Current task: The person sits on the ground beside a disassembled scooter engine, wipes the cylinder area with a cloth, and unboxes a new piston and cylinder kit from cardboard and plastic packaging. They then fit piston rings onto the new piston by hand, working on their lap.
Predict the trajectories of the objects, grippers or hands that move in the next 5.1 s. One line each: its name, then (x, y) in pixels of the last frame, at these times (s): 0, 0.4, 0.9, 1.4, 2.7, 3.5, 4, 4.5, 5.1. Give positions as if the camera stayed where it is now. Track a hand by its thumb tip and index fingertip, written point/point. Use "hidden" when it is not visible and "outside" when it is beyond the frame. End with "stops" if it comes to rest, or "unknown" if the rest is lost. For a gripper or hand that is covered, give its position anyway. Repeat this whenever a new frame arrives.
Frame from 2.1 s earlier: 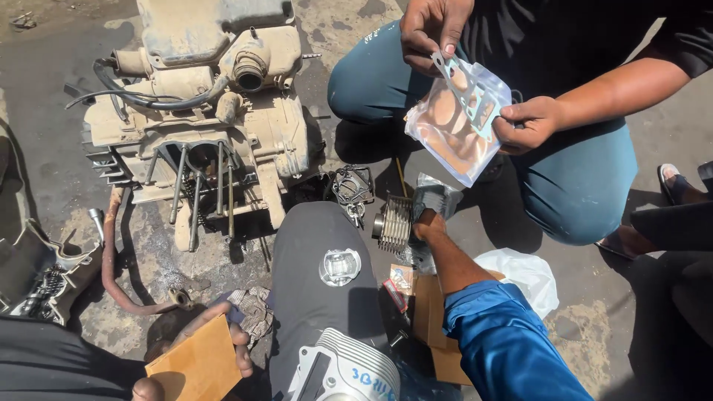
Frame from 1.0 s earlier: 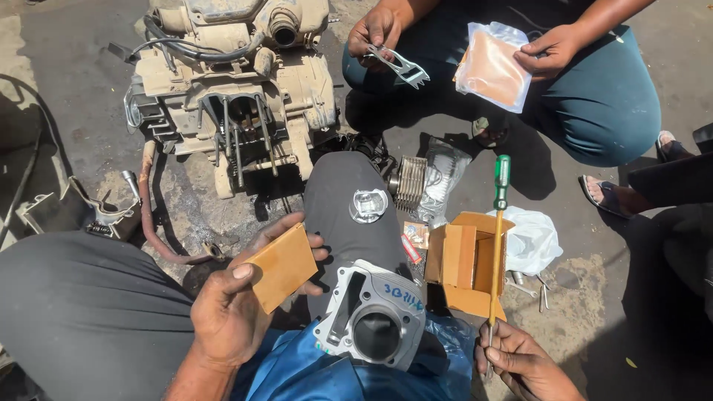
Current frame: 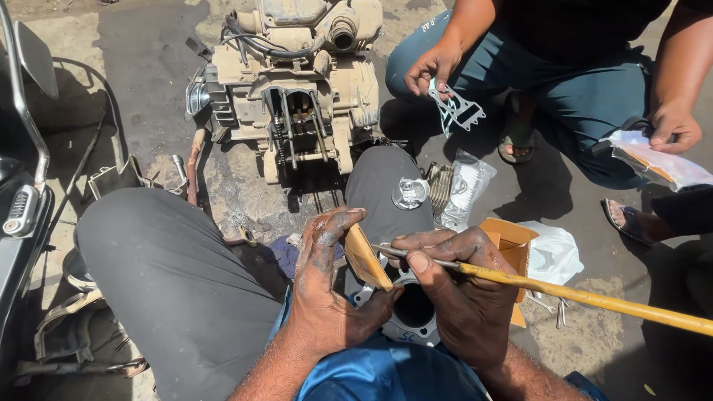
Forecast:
small flat cardboard box: (368, 258) (355, 255) (348, 254) (367, 267) (368, 298) (381, 305) (328, 265) (413, 284) (413, 281)
long yellow screwdriver with green handle: (579, 296) (568, 299) (566, 309) (577, 283) (563, 286) (549, 242) (544, 316) hidden hidden
left hand: (400, 290)/(361, 215) (383, 288)/(346, 209) (383, 280)/(339, 209) (386, 298)/(366, 221) (400, 345)/(405, 270) (410, 372)/(404, 326) (318, 263)/(352, 225) (422, 358)/(405, 238) (381, 287)/(391, 252)
right hand: (424, 257)/(430, 257) (412, 266)/(422, 263) (401, 269)/(411, 269) (408, 268)/(415, 271) (458, 291)/(450, 284) (436, 285)/(428, 287) (495, 341)/(501, 355) (484, 287)/(493, 275) (430, 267)/(419, 234)

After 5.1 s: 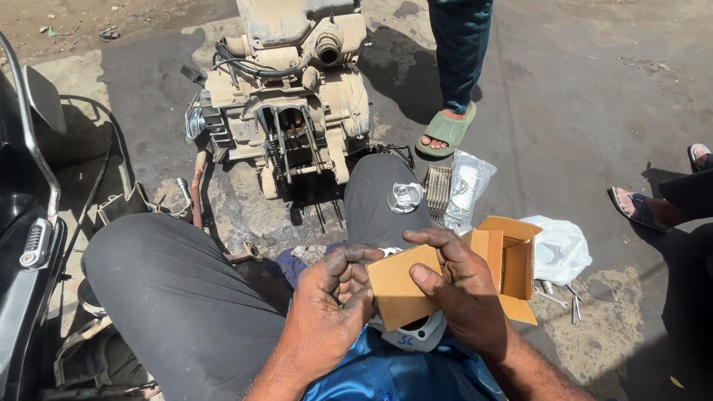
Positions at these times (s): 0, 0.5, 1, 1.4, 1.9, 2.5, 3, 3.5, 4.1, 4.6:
small flat cardboard box: (405, 286) (389, 282) (380, 262) (378, 252) (370, 241) (373, 251) (369, 250) (399, 216) hidden hidden
small clear plastic ring bag: hidden hidden hidden hidden hidden hidden (354, 280) (331, 258) (353, 259) (327, 229)
set of metal piston rings: hidden hidden hidden hidden hidden hidden hidden hidden (359, 262) (343, 244)
left hand: (374, 294)/(382, 259) (368, 283)/(371, 265) (378, 284)/(340, 243) (348, 269)/(341, 252) (349, 284)/(346, 249) (362, 303)/(364, 259) (345, 299)/(353, 270) (315, 286)/(313, 271) (353, 296)/(336, 254) (288, 235)/(284, 223)
right hand: (420, 271)/(409, 239) (397, 268)/(390, 239) (390, 243)/(380, 222) (391, 221)/(375, 210) (384, 226)/(376, 203) (371, 214)/(355, 208) (364, 219)/(350, 214) (414, 193)/(401, 183) (418, 235)/(404, 206) (346, 251)/(346, 246)

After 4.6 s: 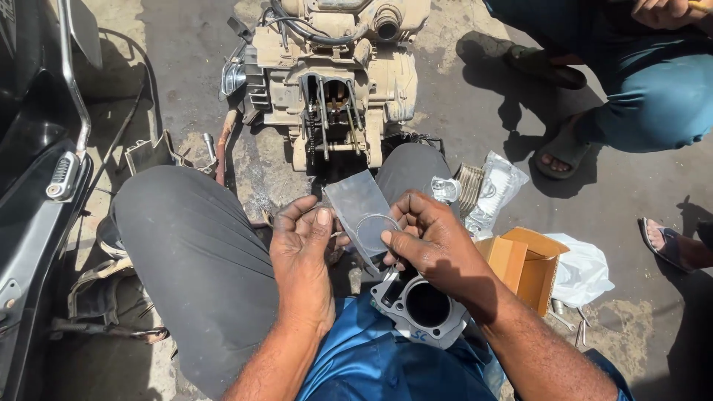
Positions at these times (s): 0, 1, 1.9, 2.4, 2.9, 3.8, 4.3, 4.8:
small clear plastic ring bag: (363, 215) (366, 242) (474, 265) (472, 256) (468, 243) (415, 211) (435, 207) (346, 221)
set of metal piston rings: (377, 234) (367, 264) (427, 278) (427, 269) (427, 258) hidden hidden hidden
left hand: (323, 215)/(317, 201) (353, 230)/(353, 227) (432, 270)/(432, 261) unknown
right hand: (381, 241)/(380, 236) (401, 223)/(409, 226) (542, 276)/(549, 233) outside (521, 225)/(520, 216) (391, 160)/(392, 170) (489, 113)/(476, 124) (510, 282)/(506, 252)

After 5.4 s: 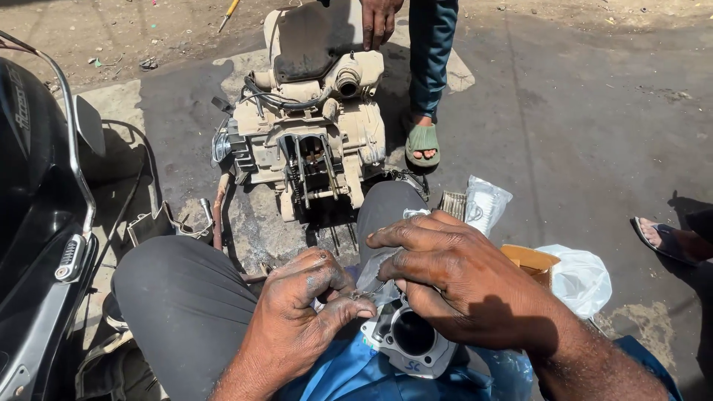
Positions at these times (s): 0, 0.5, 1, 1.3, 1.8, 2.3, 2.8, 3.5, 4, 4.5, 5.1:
small clear plastic ring bag: (373, 284) (370, 247) (375, 239) (380, 245) (323, 240) (275, 284) stops
set of metal piston rings: hidden (365, 271) (363, 263) (369, 268) (397, 224) (439, 220) (425, 260) (424, 265) stops
left hand: (375, 312)/(346, 303) (355, 263)/(348, 254) (356, 272)/(355, 277) (361, 275)/(355, 288) (318, 276)/(315, 258) outside/(420, 393) outside (406, 258)/(400, 257) (423, 271)/(414, 263) (408, 267)/(405, 265) (427, 238)/(423, 237)
right hand: (410, 290)/(388, 278) (379, 269)/(370, 268) (408, 245)/(391, 244) (385, 258)/(380, 240) (415, 221)/(407, 224) (452, 219)/(445, 221) (436, 249)/(430, 248) (436, 250)/(436, 252) (436, 252)/(435, 254) (441, 252)/(441, 257) (446, 263)/(442, 245)

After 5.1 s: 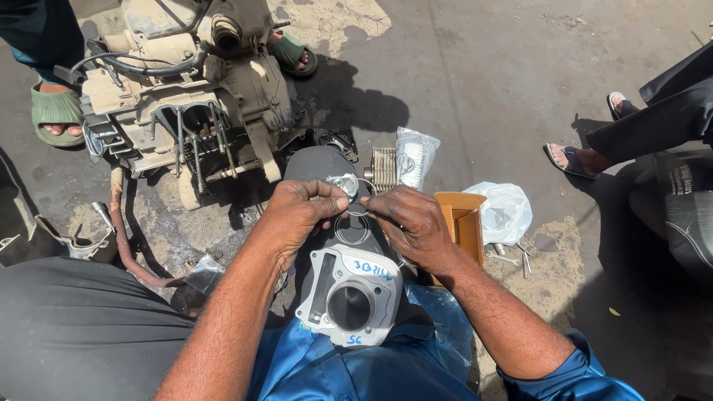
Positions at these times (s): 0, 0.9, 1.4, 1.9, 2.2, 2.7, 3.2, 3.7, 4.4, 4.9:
silver piston: (343, 185) (333, 190) (292, 212) (278, 244) (285, 245) (279, 241) (285, 267) (280, 256) stops
wavy oil expander ring: (356, 207) (394, 189) (346, 203) (283, 231) (289, 235) (286, 237) (270, 265) (275, 266) (278, 279) (273, 273)
left hand: (345, 200)/(342, 199) (334, 213)/(341, 181) (255, 216)/(262, 176) (240, 248)/(258, 219) (275, 257)/(267, 222) (252, 281)/(258, 218) (226, 239)/(280, 244) (288, 274)/(275, 230) (292, 293)/(279, 232) (282, 289)/(275, 221)
right hand: (370, 222)/(363, 204) (394, 193)/(393, 181) (345, 202)/(342, 193) (287, 234)/(286, 225) (295, 235)/(293, 225) (297, 231)/(294, 222) (288, 261)/(278, 249) (291, 259)/(285, 246) (312, 265)/(314, 249) (310, 285)/(298, 262)

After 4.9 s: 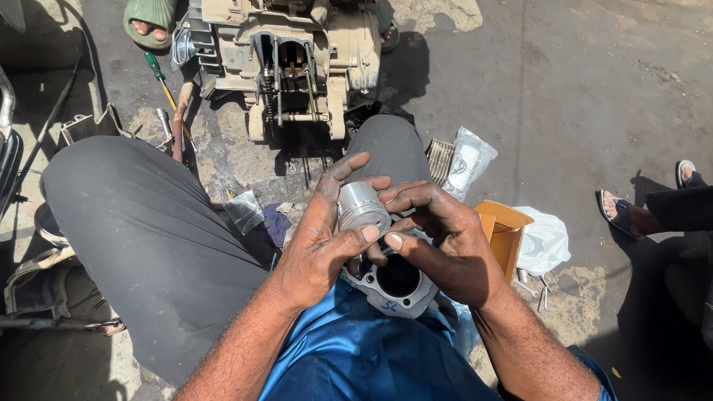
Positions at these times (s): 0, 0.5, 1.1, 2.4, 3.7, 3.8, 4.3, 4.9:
silver piston: (363, 209) (385, 188) (393, 202) (387, 194) (361, 195) (361, 193) (371, 193) (376, 197)
set of metal piston rings: hidden hidden hidden hidden (418, 182) (415, 173) (412, 166) (412, 166)
wavy oil expander ring: (364, 217) (386, 198) (393, 214) (381, 204) hidden hidden hidden hidden
thin steel piston ring: hidden hidden hidden hidden (405, 208) (405, 208) (407, 210) (432, 193)
left hand: (375, 233)/(374, 171) (370, 219)/(362, 195) (367, 219)/(365, 218) (397, 233)/(365, 189) (357, 210)/(349, 179) (359, 210)/(351, 182) (366, 208)/(358, 180) (373, 214)/(365, 178)
right hand: (396, 239)/(390, 214) (399, 216)/(414, 194) (409, 232)/(425, 212) (391, 231)/(411, 216) (425, 180)/(429, 184) (426, 171)/(428, 178) (417, 211)/(427, 219) (448, 193)/(449, 197)

